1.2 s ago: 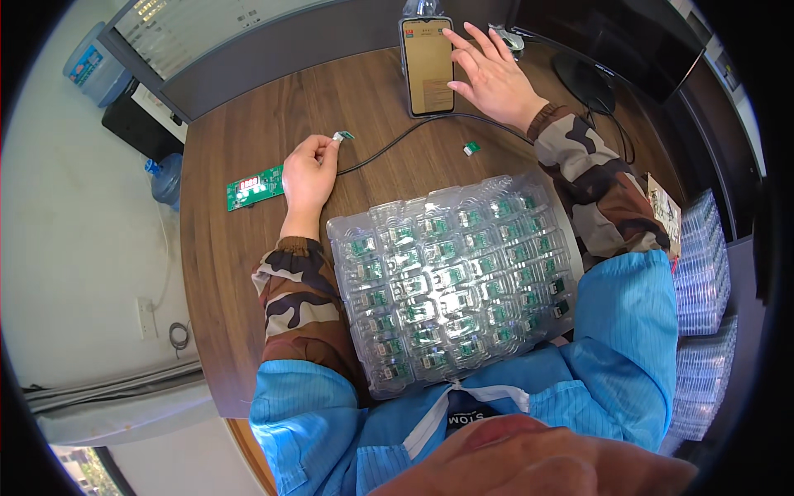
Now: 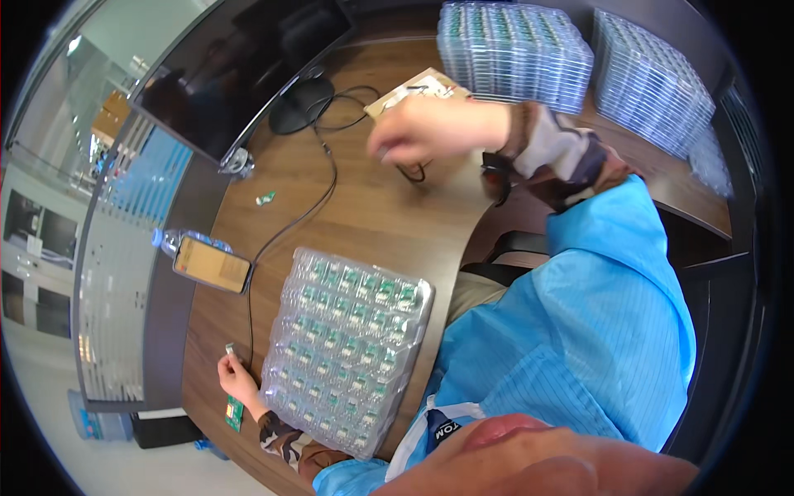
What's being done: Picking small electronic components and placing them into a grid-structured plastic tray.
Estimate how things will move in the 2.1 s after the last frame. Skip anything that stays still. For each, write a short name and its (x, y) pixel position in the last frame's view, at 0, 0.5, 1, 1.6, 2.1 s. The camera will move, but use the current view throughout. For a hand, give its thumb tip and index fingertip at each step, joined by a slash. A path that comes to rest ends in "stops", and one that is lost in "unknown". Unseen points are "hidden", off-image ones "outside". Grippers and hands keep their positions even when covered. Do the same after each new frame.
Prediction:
right hand: (397, 148)/(385, 145) (567, 26)/(569, 22) (570, 28)/(570, 24) (569, 24)/(570, 23) (560, 11)/(556, 5)

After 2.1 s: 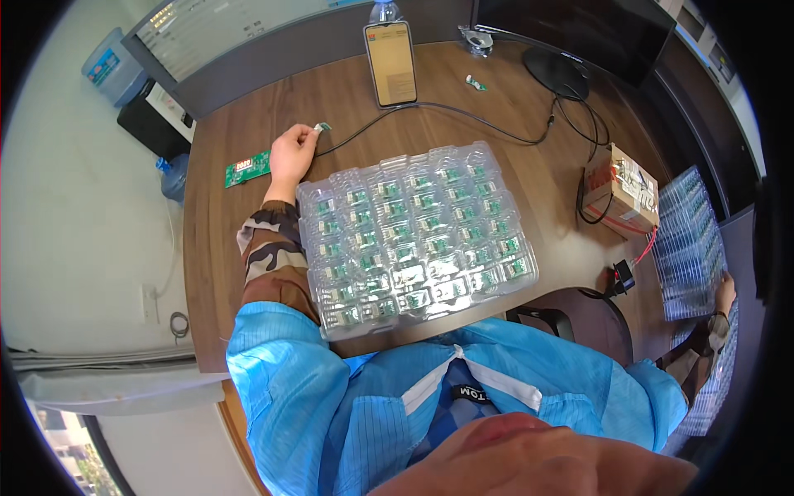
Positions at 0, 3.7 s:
clear plastic tray of green components: (697, 236) (420, 237)
right hand: (722, 265)/(725, 260) (505, 179)/(498, 172)

